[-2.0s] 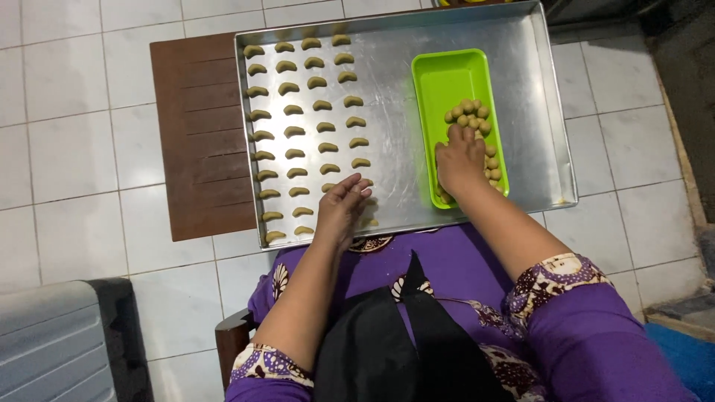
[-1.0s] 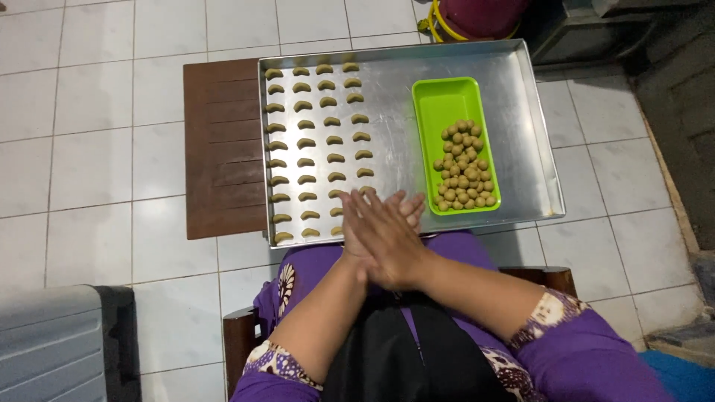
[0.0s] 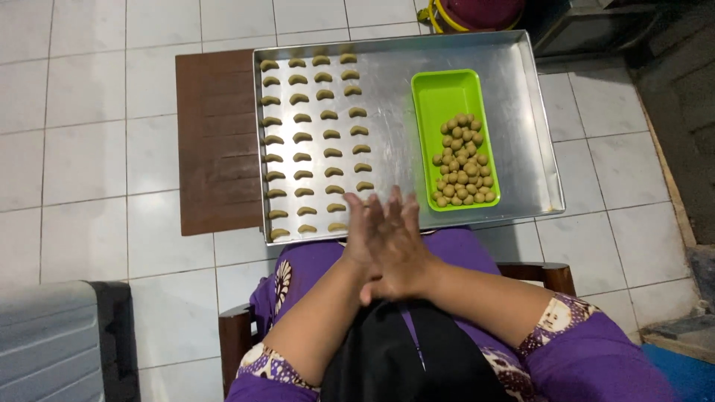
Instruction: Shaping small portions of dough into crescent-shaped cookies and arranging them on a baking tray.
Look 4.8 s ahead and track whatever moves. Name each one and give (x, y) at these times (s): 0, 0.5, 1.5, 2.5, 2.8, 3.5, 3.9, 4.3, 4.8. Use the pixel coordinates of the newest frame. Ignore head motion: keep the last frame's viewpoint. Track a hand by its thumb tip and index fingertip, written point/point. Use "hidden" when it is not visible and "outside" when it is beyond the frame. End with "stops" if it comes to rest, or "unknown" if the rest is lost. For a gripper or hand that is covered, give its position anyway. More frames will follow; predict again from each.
left hand: (340, 195)/(387, 191) (349, 186)/(431, 184) (340, 201)/(415, 185) (334, 202)/(399, 182) (351, 205)/(412, 183) (354, 206)/(398, 172) (342, 205)/(413, 187) (341, 214)/(399, 183) (340, 219)/(397, 181)
right hand: (358, 305)/(364, 213) (374, 234)/(412, 151) (381, 220)/(405, 165) (362, 302)/(376, 205) (359, 307)/(368, 211) (370, 267)/(395, 180) (357, 301)/(371, 204) (369, 309)/(379, 209) (378, 222)/(415, 152)

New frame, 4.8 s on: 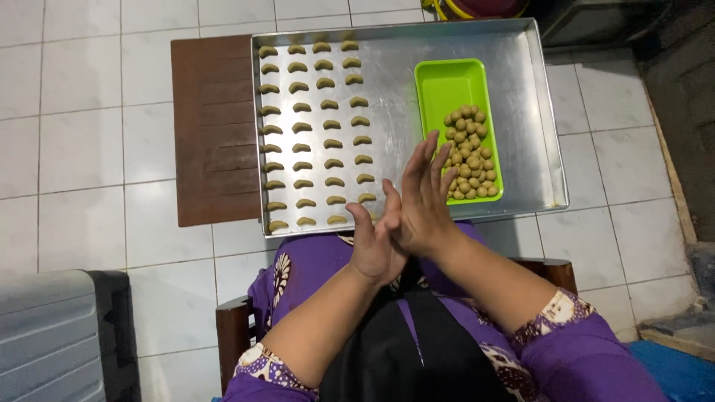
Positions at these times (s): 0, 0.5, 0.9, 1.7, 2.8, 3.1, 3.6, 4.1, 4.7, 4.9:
small tan dough piece: hidden (389, 228) (392, 228) (390, 140) stops
left hand: (340, 212)/(399, 173) (329, 198)/(403, 180) (356, 188)/(384, 174) (346, 170)/(347, 167) (371, 164)/(372, 162) (368, 155)/(387, 161) (348, 177)/(403, 171) (351, 194)/(428, 185) (341, 204)/(412, 177) (364, 215)/(409, 194)
right hand: (379, 216)/(418, 144) (418, 230)/(412, 143) (392, 230)/(387, 217) (391, 144)/(394, 137) (449, 130)/(447, 123) (417, 154)/(422, 141) (372, 298)/(355, 210) (372, 238)/(405, 155) (384, 221)/(404, 169) (357, 325)/(362, 228)

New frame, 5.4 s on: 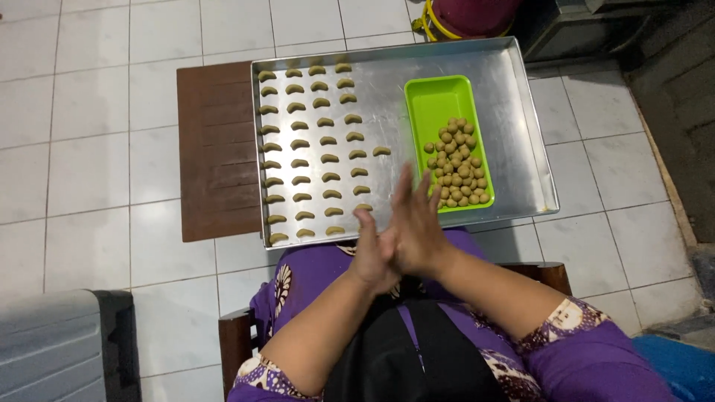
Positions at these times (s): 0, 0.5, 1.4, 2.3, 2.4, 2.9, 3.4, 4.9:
left hand: (343, 202)/(412, 169) (343, 208)/(411, 195) (326, 213)/(395, 177) (345, 189)/(414, 172) (340, 213)/(390, 191) (329, 212)/(397, 180) (332, 219)/(385, 177) (346, 198)/(365, 190)
right hand: (375, 251)/(404, 175) (354, 317)/(372, 219) (364, 247)/(392, 177) (361, 230)/(395, 179) (351, 327)/(355, 225) (370, 272)/(383, 196) (356, 255)/(401, 175) (381, 237)/(376, 225)

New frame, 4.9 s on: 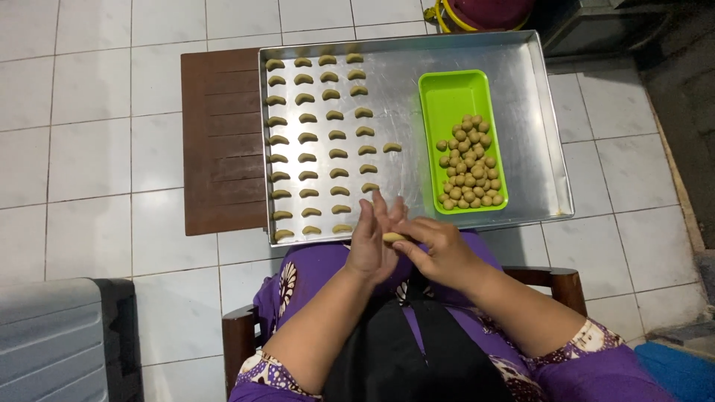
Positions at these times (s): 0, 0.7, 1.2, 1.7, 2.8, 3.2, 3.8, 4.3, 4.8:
small tan dough piece: (393, 237) (398, 182) (390, 164) stops
small tan dough piece: (441, 145) (441, 145) (441, 145) (441, 145) (420, 151) hidden hidden hidden hidden
left hand: (357, 200)/(375, 190) (376, 178)/(372, 172) (380, 179)/(377, 165) (382, 172)/(381, 170) (357, 144)/(368, 143) (356, 177)/(420, 176) (356, 203)/(434, 189) (364, 207)/(416, 169) (352, 194)/(443, 197)
right hand: (394, 242)/(389, 229) (399, 183)/(400, 180) (393, 171)/(394, 161) (395, 171)/(396, 163) (418, 160)/(421, 140) (378, 210)/(378, 155) (383, 241)/(411, 158) (365, 324)/(378, 223) (382, 237)/(415, 177)

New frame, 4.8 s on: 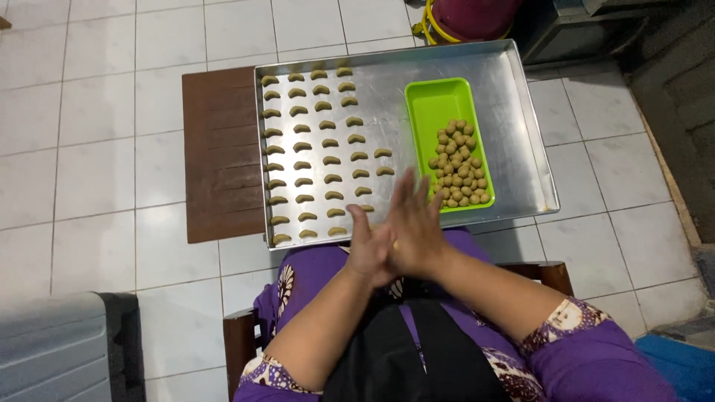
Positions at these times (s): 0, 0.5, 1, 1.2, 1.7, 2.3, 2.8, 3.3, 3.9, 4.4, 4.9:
small tan dough piece: hidden hidden hidden hidden hidden (387, 239) (390, 235) (387, 207) (384, 184) stops
left hand: (340, 195)/(426, 195) (349, 184)/(431, 178) (341, 207)/(396, 185) (345, 210)/(396, 176) (332, 205)/(400, 164) (330, 202)/(402, 183) (361, 195)/(371, 186) (384, 198)/(382, 190) (374, 200)/(369, 189) (379, 194)/(379, 187) (377, 197)/(377, 182)
right hand: (372, 236)/(400, 178) (372, 229)/(401, 170) (362, 300)/(373, 208) (369, 214)/(409, 162) (373, 291)/(386, 197) (412, 241)/(397, 158) (390, 237)/(383, 224) (391, 223)/(392, 228) (385, 188)/(386, 182) (392, 189)/(392, 185) (393, 187)/(395, 184)

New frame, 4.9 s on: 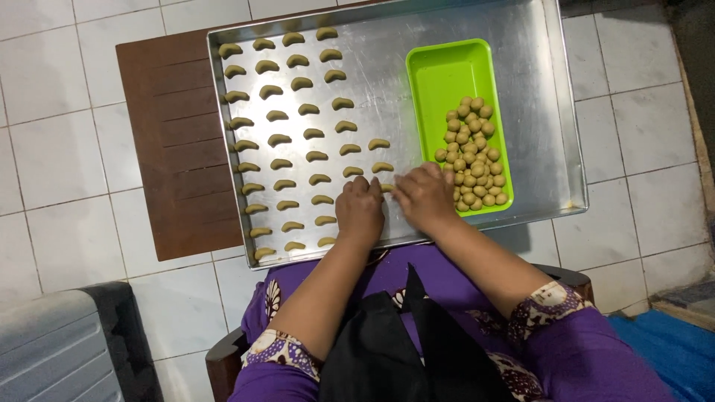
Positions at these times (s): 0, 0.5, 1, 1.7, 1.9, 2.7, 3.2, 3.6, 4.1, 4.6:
small tan dough piece: (441, 155) (418, 197) (383, 258) hidden hidden hidden hidden hidden hidden hidden
left hand: (375, 199)/(374, 182) (339, 183)/(333, 170) (315, 212)/(390, 218) (327, 262)/(425, 223) (317, 265)/(401, 241) (317, 294)/(430, 233) (344, 401)/(369, 277) (326, 280)/(417, 229) (315, 241)/(431, 226) (309, 261)/(398, 247)
right hand: (394, 191)/(397, 187) (435, 160)/(440, 154) (388, 249)/(377, 195) (376, 310)/(405, 194) (364, 356)/(376, 251) (372, 321)/(415, 209) (361, 349)/(402, 239) (356, 396)/(367, 293) (367, 345)/(395, 231) (368, 359)/(376, 245)

